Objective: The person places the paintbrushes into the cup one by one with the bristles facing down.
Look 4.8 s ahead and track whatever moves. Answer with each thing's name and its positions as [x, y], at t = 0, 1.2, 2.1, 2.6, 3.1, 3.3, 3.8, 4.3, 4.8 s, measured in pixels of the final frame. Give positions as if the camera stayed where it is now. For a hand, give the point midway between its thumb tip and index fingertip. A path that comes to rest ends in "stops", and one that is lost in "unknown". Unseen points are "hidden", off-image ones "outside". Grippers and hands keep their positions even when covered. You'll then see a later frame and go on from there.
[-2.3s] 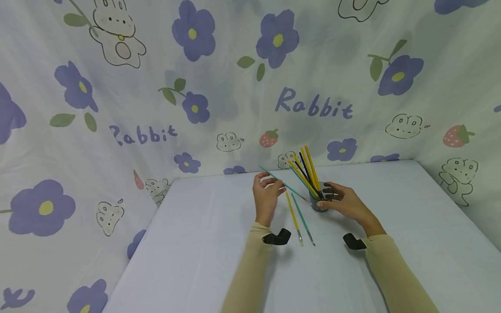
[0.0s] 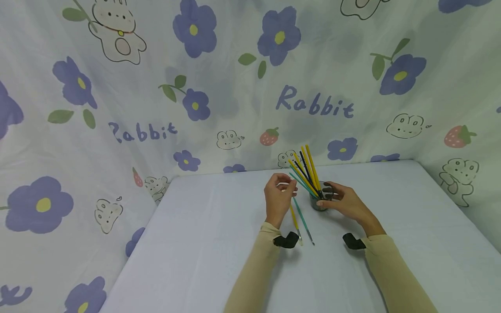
yellow paintbrush: [295, 220] [295, 220] [281, 222] [279, 226] [279, 213] [280, 205] [282, 192] [286, 181] [292, 178]
left hand: [286, 180] [277, 202] [274, 213] [271, 210] [263, 195] [262, 190] [263, 182] [267, 174] [275, 170]

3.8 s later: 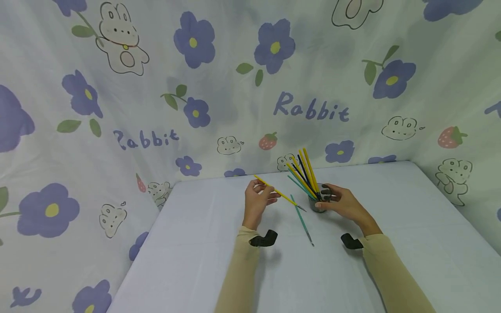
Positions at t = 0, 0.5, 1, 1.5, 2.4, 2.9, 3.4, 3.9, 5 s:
yellow paintbrush: [281, 194] [284, 184] [290, 181] [296, 180] [304, 183] [306, 185] [304, 188] stops
left hand: [262, 185] [266, 177] [273, 173] [280, 172] [289, 174] [291, 177] [290, 185] [283, 190] [288, 209]

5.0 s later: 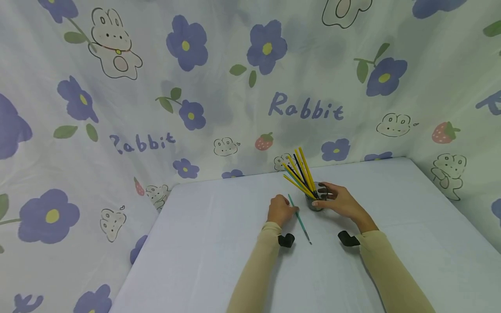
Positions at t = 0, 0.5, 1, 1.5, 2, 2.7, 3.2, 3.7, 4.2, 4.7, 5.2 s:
teal paintbrush: [300, 220] [290, 224] [282, 228] [281, 226] [279, 218] [281, 202] [280, 192] [284, 185] [286, 179] [291, 177] [295, 177]
left hand: [285, 209] [279, 213] [277, 216] [272, 210] [265, 199] [260, 190] [259, 185] [262, 179] [268, 171] [273, 168] [279, 166]

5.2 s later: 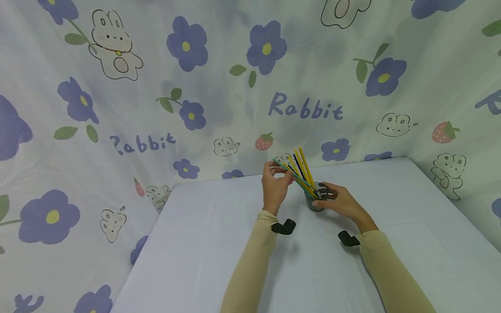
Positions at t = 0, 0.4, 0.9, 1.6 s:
teal paintbrush: [295, 177] [299, 176] [302, 180] [303, 184]
left hand: [279, 167] [283, 168] [288, 170] [290, 175]

